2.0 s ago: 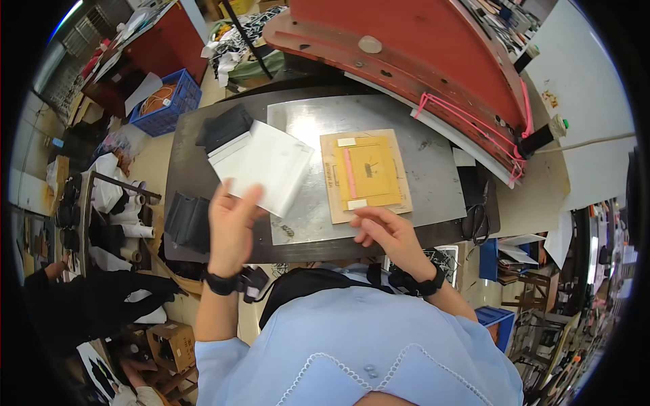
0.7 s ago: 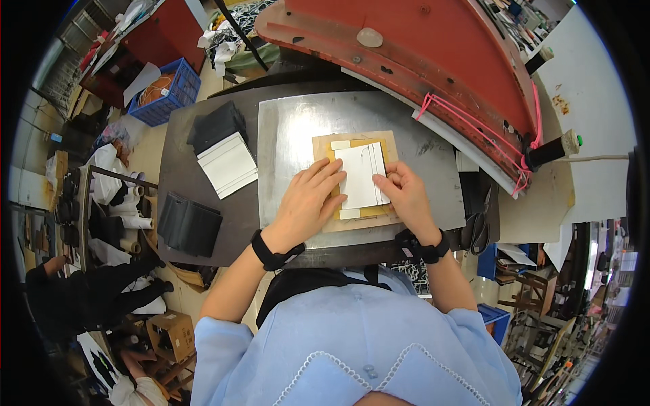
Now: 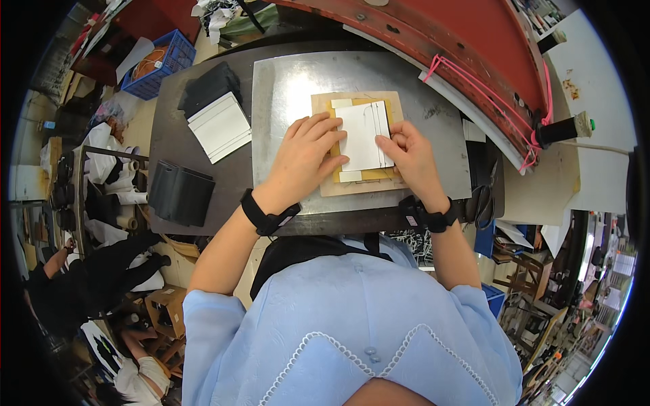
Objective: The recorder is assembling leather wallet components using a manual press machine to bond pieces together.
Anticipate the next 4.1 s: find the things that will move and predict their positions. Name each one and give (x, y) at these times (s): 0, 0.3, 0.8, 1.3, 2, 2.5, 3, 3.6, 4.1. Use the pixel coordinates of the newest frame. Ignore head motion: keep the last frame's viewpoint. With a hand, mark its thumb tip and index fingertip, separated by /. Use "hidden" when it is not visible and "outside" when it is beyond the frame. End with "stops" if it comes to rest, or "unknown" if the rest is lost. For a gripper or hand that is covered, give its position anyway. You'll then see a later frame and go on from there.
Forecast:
black leather card-slot panel with white backing: (364, 136) (364, 136) (366, 136) (367, 137) (365, 138) (370, 139) (377, 141) (372, 161) (372, 161)
red press swing arm with handles: (437, 20) (437, 20) (437, 20) (437, 20) (437, 20) (437, 20) (437, 20) (438, 7) (426, 26)
left hand: (341, 159)/(343, 135) (345, 163)/(346, 140) (344, 167)/(347, 144) (348, 163)/(352, 141) (344, 162)/(352, 136) (344, 160)/(352, 136) (346, 160)/(349, 137) (335, 219)/(340, 199) (447, 287)/(485, 225)
right hand: (380, 139)/(385, 140) (380, 139)/(384, 139) (383, 136)/(387, 121) (382, 137)/(386, 119) (380, 139)/(369, 118) (379, 178)/(370, 156) (378, 146)/(370, 125) (546, 118)/(557, 112) (554, 192)/(565, 167)

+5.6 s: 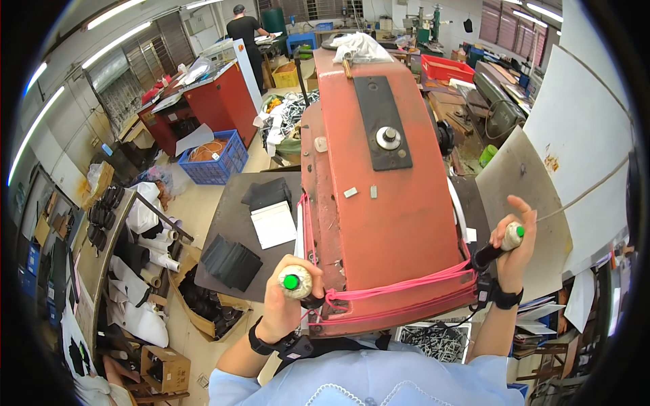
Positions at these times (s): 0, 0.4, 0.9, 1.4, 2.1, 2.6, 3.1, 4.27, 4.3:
black leather card-slot panel with white backing: hidden hidden (376, 242) (375, 235) (392, 271) (383, 281) (387, 255) (337, 279) (325, 275)
red press swing arm with handles: (381, 178) (410, 163) (426, 145) (432, 141) stops
thin leather trim strip: hidden hidden hidden hidden (415, 251) (387, 282) hidden hidden hidden
left hand: (267, 289)/(317, 270) (440, 329)/(435, 250) (375, 264)/(374, 247) (374, 258)/(375, 240) (384, 277)/(388, 256) (375, 280)/(385, 260) (375, 254)/(371, 222) (317, 278)/(317, 266) (309, 278)/(308, 266)
right hand: (537, 211)/(510, 198) (539, 221)/(529, 195) (519, 215)/(529, 202) (388, 255)/(385, 242) (419, 273)/(420, 258) (412, 303)/(412, 293) (423, 336)/(424, 324) (373, 276)/(373, 266) (371, 276)/(370, 265)

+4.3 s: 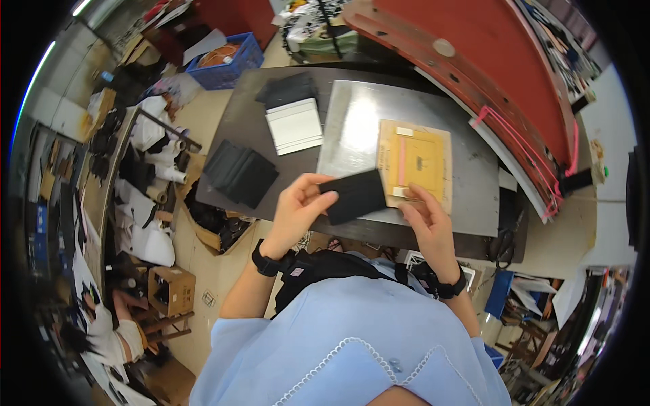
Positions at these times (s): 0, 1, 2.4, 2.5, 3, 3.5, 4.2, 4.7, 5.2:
black leather card-slot panel with white backing: (353, 196) hidden (252, 181) stops
black leather card-slot panel with white backing: (296, 127) (298, 123) (421, 167) (421, 168) (417, 167) stops
left hand: (333, 197)/(333, 182) (287, 130)/(281, 126) (395, 176)/(400, 157) (395, 176)/(399, 158) (394, 176)/(399, 160) (392, 169)/(399, 154) (396, 186)/(406, 161) (398, 182)/(404, 165) (398, 179)/(405, 164)
right hand: (408, 205)/(407, 191) (424, 217)/(419, 208) (437, 171)/(435, 165) (435, 171)/(434, 166) (431, 169)/(431, 167) (430, 169)/(431, 168) (429, 168)/(431, 166) (429, 169)/(430, 165) (430, 183)/(433, 173)

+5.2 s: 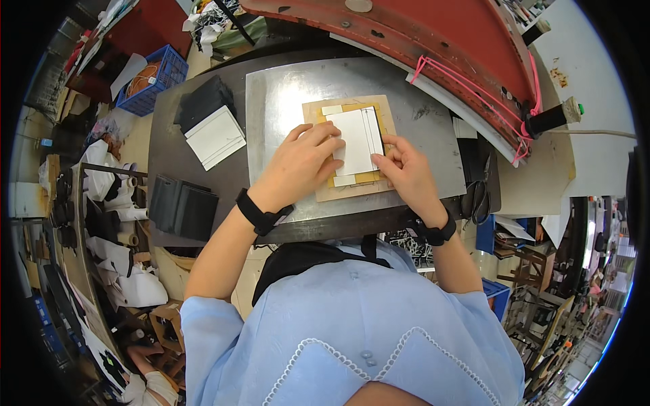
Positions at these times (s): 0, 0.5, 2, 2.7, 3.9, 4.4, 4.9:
red press swing arm with handles: (418, 20) (418, 20) (418, 20) (418, 20) (392, 39) (365, 47) (366, 60)
left hand: (339, 164)/(342, 145) (341, 167)/(343, 149) (337, 169)/(342, 146) (339, 165)/(341, 133) (438, 291)/(424, 209) (200, 262)/(257, 232) (190, 286)/(264, 235)
right hand: (375, 158)/(378, 144) (375, 158)/(378, 148) (363, 159)/(354, 136) (537, 131)/(559, 131) (588, 132)/(578, 105) (565, 145)/(547, 120) (563, 148)/(538, 128)

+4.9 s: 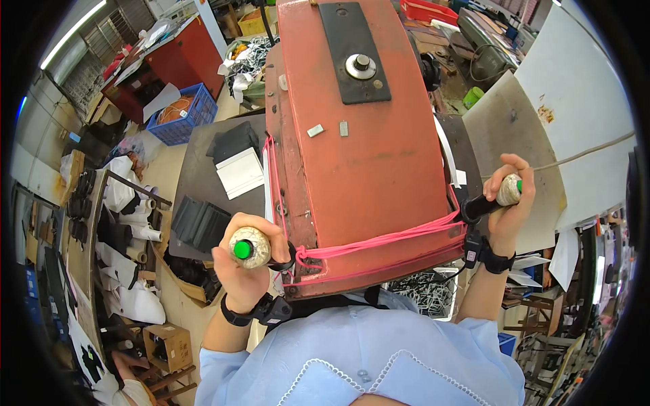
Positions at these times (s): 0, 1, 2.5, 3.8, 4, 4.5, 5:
red press swing arm with handles: (362, 119) (443, 73) (403, 64) stops
left hand: (213, 247)/(271, 232) (493, 232)/(505, 159) (262, 234)/(262, 217) (260, 245)/(261, 231) (261, 245)/(263, 231) (269, 244)/(270, 234) (269, 241)/(269, 231)
right hand: (529, 171)/(504, 158) (538, 179)/(491, 170) outside (407, 1)/outside (419, 2)/outside outside outside

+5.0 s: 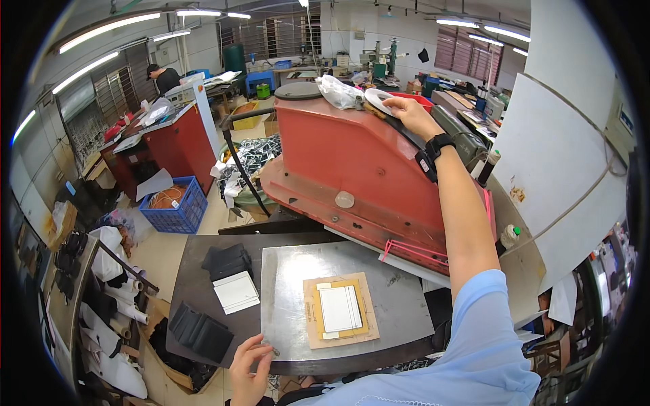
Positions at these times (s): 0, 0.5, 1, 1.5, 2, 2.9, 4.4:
black leather card-slot panel with white backing: (340, 309) (340, 309) (340, 309) (340, 309) (340, 309) (340, 307) (359, 354)
left hand: (269, 358)/(269, 350) (273, 360)/(273, 351) (273, 360)/(274, 353) (271, 361)/(271, 353) (277, 359)/(279, 353) (318, 321)/(314, 315) (342, 356)/(340, 318)
right hand: (389, 110)/(383, 105) (377, 108)/(369, 100) (394, 112)/(390, 101) (385, 111)/(380, 103) (396, 114)/(390, 102) (341, 332)/(343, 314) (388, 334)/(373, 331)

